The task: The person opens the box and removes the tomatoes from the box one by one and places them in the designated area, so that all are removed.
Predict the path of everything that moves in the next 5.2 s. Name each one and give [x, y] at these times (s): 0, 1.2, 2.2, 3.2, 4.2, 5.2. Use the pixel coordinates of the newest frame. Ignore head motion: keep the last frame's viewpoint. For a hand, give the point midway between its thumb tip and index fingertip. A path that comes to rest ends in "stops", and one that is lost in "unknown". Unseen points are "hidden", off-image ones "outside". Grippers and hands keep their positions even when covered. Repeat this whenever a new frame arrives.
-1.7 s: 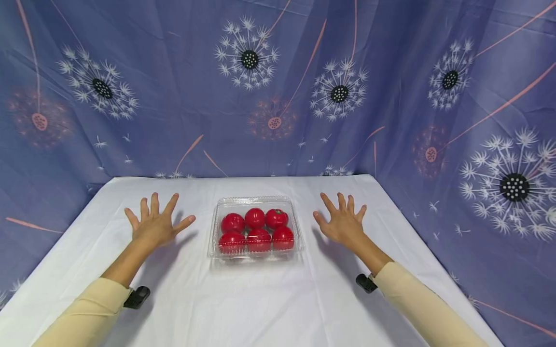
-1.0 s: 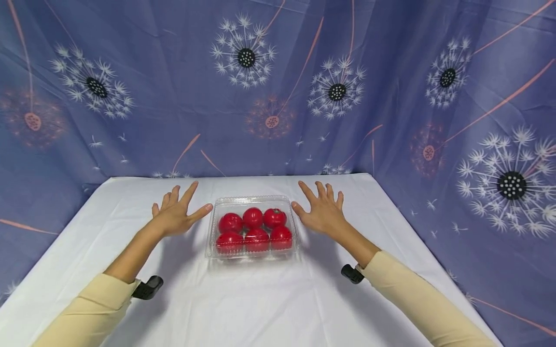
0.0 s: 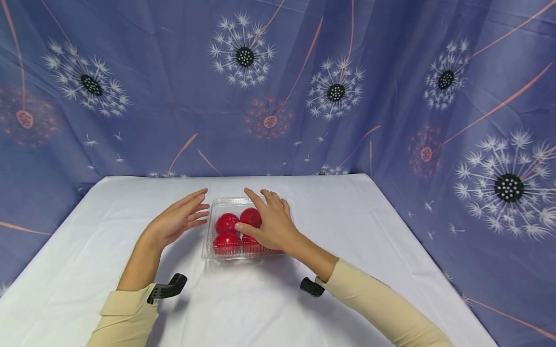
left hand: [202, 193] [205, 216] stops
right hand: [239, 209] [211, 240] stops

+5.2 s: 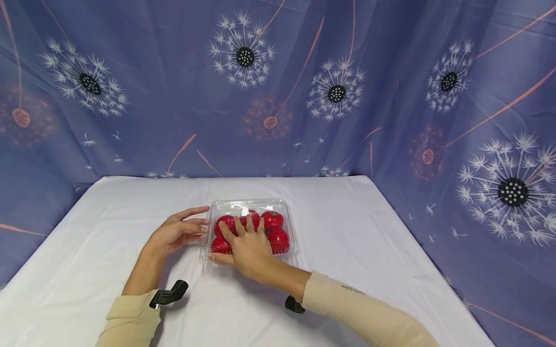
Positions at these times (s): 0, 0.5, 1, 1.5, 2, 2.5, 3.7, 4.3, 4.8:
right hand: [212, 241] [212, 241] [214, 241] [222, 238] [222, 240] [220, 239] [276, 216] [289, 196] [290, 179]

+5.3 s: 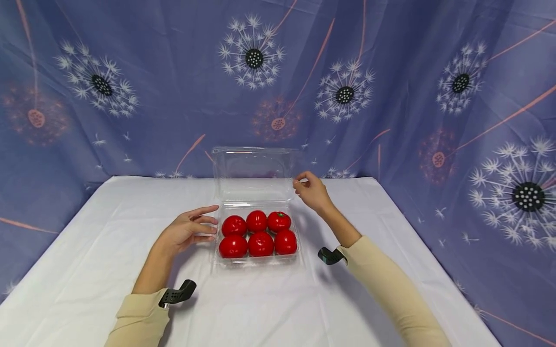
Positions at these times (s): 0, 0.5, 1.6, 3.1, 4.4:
right hand: [295, 181] [292, 189] [291, 197] [250, 198] [233, 224]

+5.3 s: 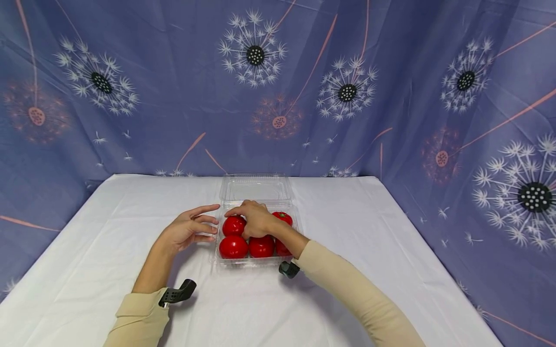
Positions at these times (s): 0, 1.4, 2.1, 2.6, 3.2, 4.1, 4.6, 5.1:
red tomato: [235, 227] [233, 217] [244, 207] [257, 201] [272, 198] [296, 197] [302, 198] [313, 204]
right hand: [233, 229] [230, 220] [240, 209] [251, 202] [265, 200] [289, 197] [297, 200] [311, 204]

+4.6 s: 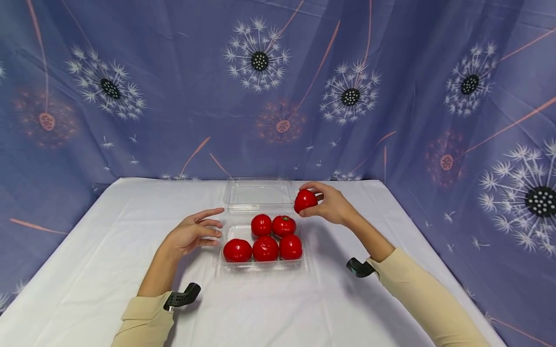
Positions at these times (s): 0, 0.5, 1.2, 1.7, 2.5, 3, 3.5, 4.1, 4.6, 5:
red tomato: [306, 201] [317, 207] stops
right hand: [301, 203] [314, 207] [314, 211] [318, 211] [319, 212] [318, 211] [316, 210] [317, 208] [320, 206] [317, 200]

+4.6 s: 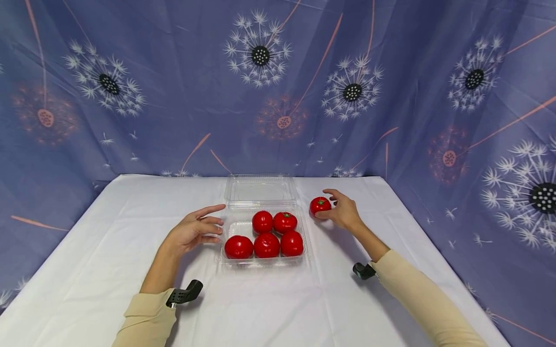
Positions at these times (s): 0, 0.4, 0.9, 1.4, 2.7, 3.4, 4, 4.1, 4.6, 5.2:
red tomato: [262, 222] [262, 222] [262, 222] [262, 222] [256, 222] [251, 223] [252, 214] [255, 210] [276, 200] [294, 200]
right hand: [321, 203] [318, 197] [294, 199] [268, 214] [253, 223] [248, 224] [252, 215] [254, 212] [273, 200] [290, 197]

